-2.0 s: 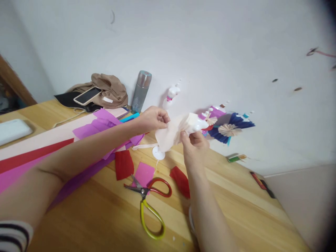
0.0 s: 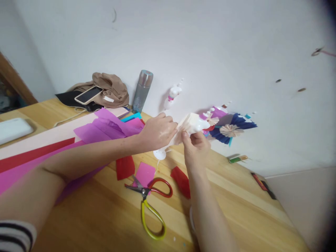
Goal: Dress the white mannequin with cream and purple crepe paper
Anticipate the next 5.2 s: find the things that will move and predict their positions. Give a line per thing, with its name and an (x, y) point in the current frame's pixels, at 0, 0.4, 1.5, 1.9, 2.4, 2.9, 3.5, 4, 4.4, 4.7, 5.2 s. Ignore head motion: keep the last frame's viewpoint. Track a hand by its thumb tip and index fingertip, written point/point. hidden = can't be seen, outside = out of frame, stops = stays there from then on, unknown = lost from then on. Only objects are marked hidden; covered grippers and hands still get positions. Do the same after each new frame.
cream crepe paper: (181, 130) (181, 129) (180, 130) (181, 130) (181, 130) (180, 130) (176, 132) stops
left hand: (175, 128)/(168, 133) (172, 129)/(170, 132) (173, 127)/(170, 131) (171, 131)/(170, 131) (171, 133)/(176, 126) (177, 134)/(172, 133) (171, 126)/(169, 131) (169, 127)/(167, 126) (174, 128)/(175, 125) (172, 128)/(170, 128) (168, 130)/(170, 129)

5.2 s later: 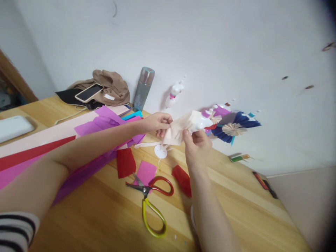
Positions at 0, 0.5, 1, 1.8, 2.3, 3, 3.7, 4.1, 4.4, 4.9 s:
cream crepe paper: (177, 130) (178, 129) (178, 131) (179, 131) (181, 132) (186, 124) (186, 123) (182, 128) stops
left hand: (170, 128)/(172, 127) (177, 119)/(169, 130) (176, 123)/(176, 121) (179, 123)/(183, 123) (182, 127)/(186, 129) (183, 129)/(187, 132) (182, 127)/(187, 133) (175, 126)/(179, 125) (170, 136)/(165, 142) (171, 120)/(170, 126)

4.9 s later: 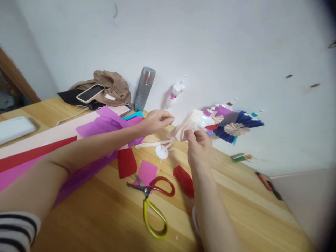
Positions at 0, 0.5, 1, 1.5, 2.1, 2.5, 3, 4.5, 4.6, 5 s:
cream crepe paper: (182, 128) (189, 121) (185, 125) (187, 121) (188, 121) (188, 120) (188, 120) (191, 121) (191, 121) (182, 128)
left hand: (172, 120)/(171, 126) (189, 125)/(189, 130) (184, 126)/(188, 130) (185, 128)/(184, 134) (185, 128)/(179, 137) (185, 128)/(184, 135) (184, 129)/(187, 128) (179, 133)/(190, 127) unknown

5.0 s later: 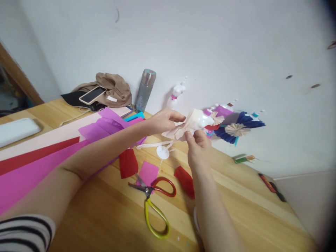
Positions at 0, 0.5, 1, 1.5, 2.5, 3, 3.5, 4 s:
left hand: (178, 128)/(192, 129) (183, 128)/(185, 124) (184, 129)/(188, 128) (187, 130)/(186, 132) (189, 131)/(185, 131) (188, 130)/(181, 131) stops
right hand: (185, 131)/(186, 133) (184, 131)/(184, 128) (184, 130)/(189, 126) (185, 131)/(189, 126) (190, 130)/(187, 131) (186, 134)/(183, 133) (189, 136)/(184, 139) (193, 138)/(186, 138)

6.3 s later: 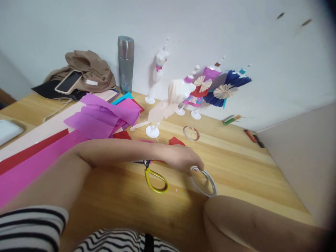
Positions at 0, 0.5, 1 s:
left hand: (188, 173)/(193, 176) (191, 175)/(187, 181) (176, 158)/(174, 161)

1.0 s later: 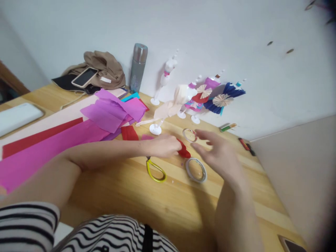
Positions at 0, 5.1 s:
purple crepe paper piece: (114, 111) (174, 175)
right hand: (194, 143)/(196, 134) (204, 142)/(205, 133)

